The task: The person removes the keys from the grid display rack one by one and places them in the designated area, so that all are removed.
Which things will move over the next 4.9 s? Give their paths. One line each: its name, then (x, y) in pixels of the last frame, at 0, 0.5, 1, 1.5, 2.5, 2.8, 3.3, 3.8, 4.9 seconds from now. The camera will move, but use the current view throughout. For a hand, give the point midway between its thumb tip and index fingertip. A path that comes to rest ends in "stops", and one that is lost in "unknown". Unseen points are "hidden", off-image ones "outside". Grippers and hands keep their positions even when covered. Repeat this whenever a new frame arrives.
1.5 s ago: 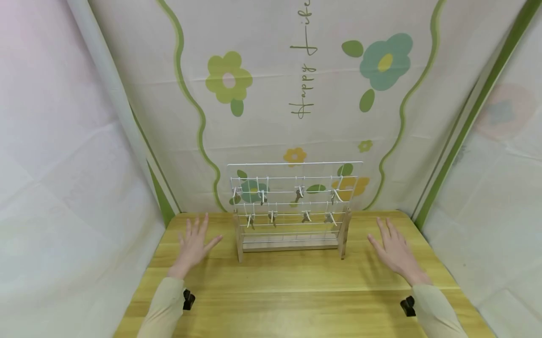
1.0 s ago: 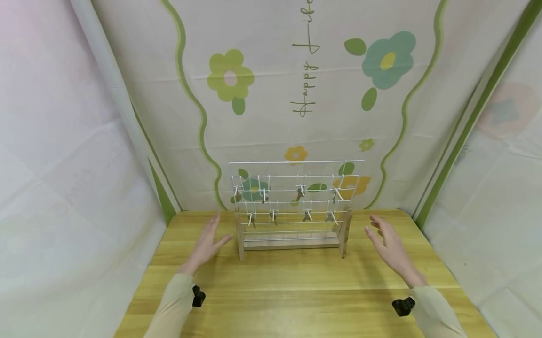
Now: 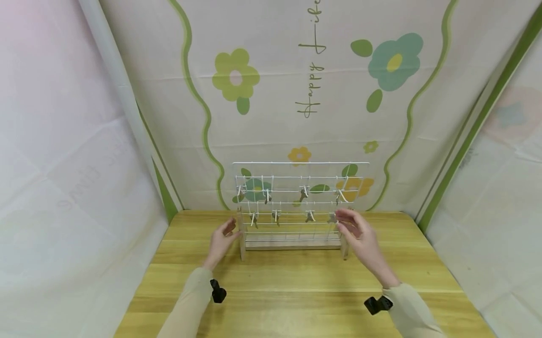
right hand: (339, 220) (307, 214) (286, 213) (266, 212) (244, 199) (241, 195) (239, 195) (239, 194) (237, 200)

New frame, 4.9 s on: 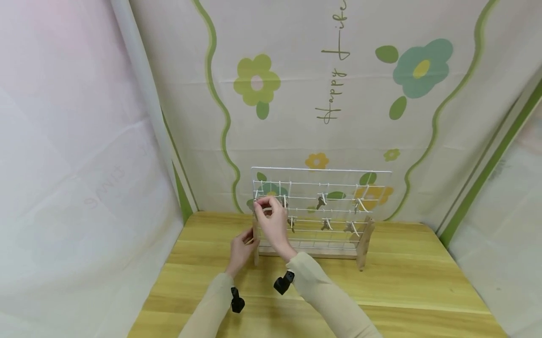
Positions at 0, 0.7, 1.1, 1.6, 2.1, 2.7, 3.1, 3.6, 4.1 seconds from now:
silver key on a ring: (255, 210) (254, 219) (261, 235) (272, 254) (272, 269) (273, 279) (272, 281) stops
right hand: (255, 204) (256, 216) (266, 233) (276, 252) (277, 266) (277, 277) stops

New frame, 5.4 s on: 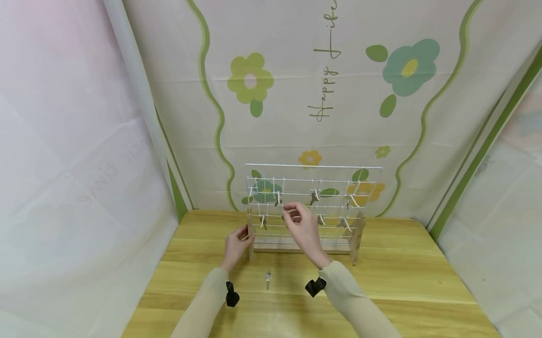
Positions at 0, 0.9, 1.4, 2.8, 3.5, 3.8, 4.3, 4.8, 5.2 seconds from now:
silver key on a ring: (278, 200) (278, 200) (277, 201) (274, 209) (276, 213) (276, 231) (276, 256) (279, 272) (279, 276)
right hand: (283, 211) (280, 198) (278, 199) (280, 205) (280, 212) (280, 227) (279, 253) (282, 268) (282, 273)

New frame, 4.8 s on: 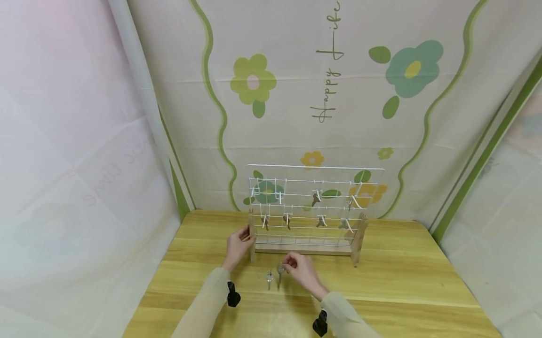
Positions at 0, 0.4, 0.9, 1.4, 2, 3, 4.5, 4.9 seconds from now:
right hand: (283, 269) (283, 274) (283, 275) (282, 275) (283, 276) (294, 249) (319, 197) (318, 196)

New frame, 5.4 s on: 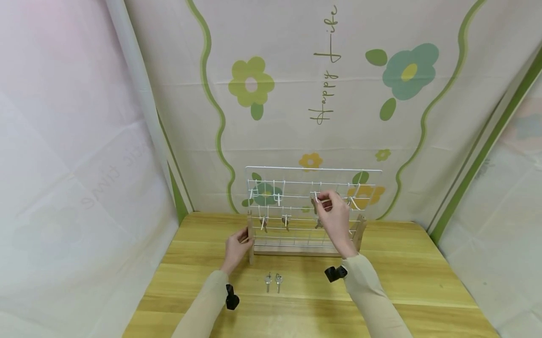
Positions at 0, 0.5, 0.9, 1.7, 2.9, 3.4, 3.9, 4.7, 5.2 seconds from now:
silver key on a ring: (314, 205) (317, 210) (317, 214) (306, 247) (293, 279) stops
right hand: (318, 200) (320, 204) (320, 208) (308, 243) (293, 275) (291, 278) (290, 278) (293, 279) (297, 273)

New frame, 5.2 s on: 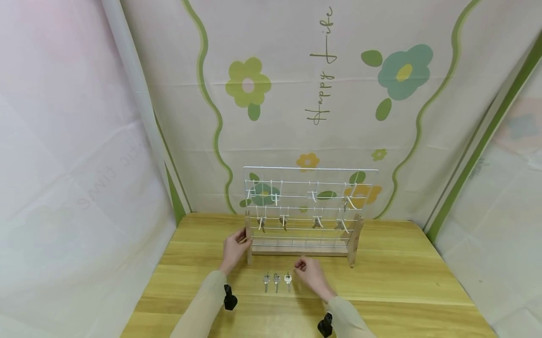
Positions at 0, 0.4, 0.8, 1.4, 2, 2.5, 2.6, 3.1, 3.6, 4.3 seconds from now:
silver key on a ring: (346, 204) (346, 204) (346, 204) (346, 204) (346, 204) (346, 208) (347, 209) (350, 215) (352, 217) (340, 231)
right hand: (294, 273) (308, 255) (332, 235) (354, 210) (352, 203) (352, 203) (353, 204) (356, 210) (358, 213) (346, 230)

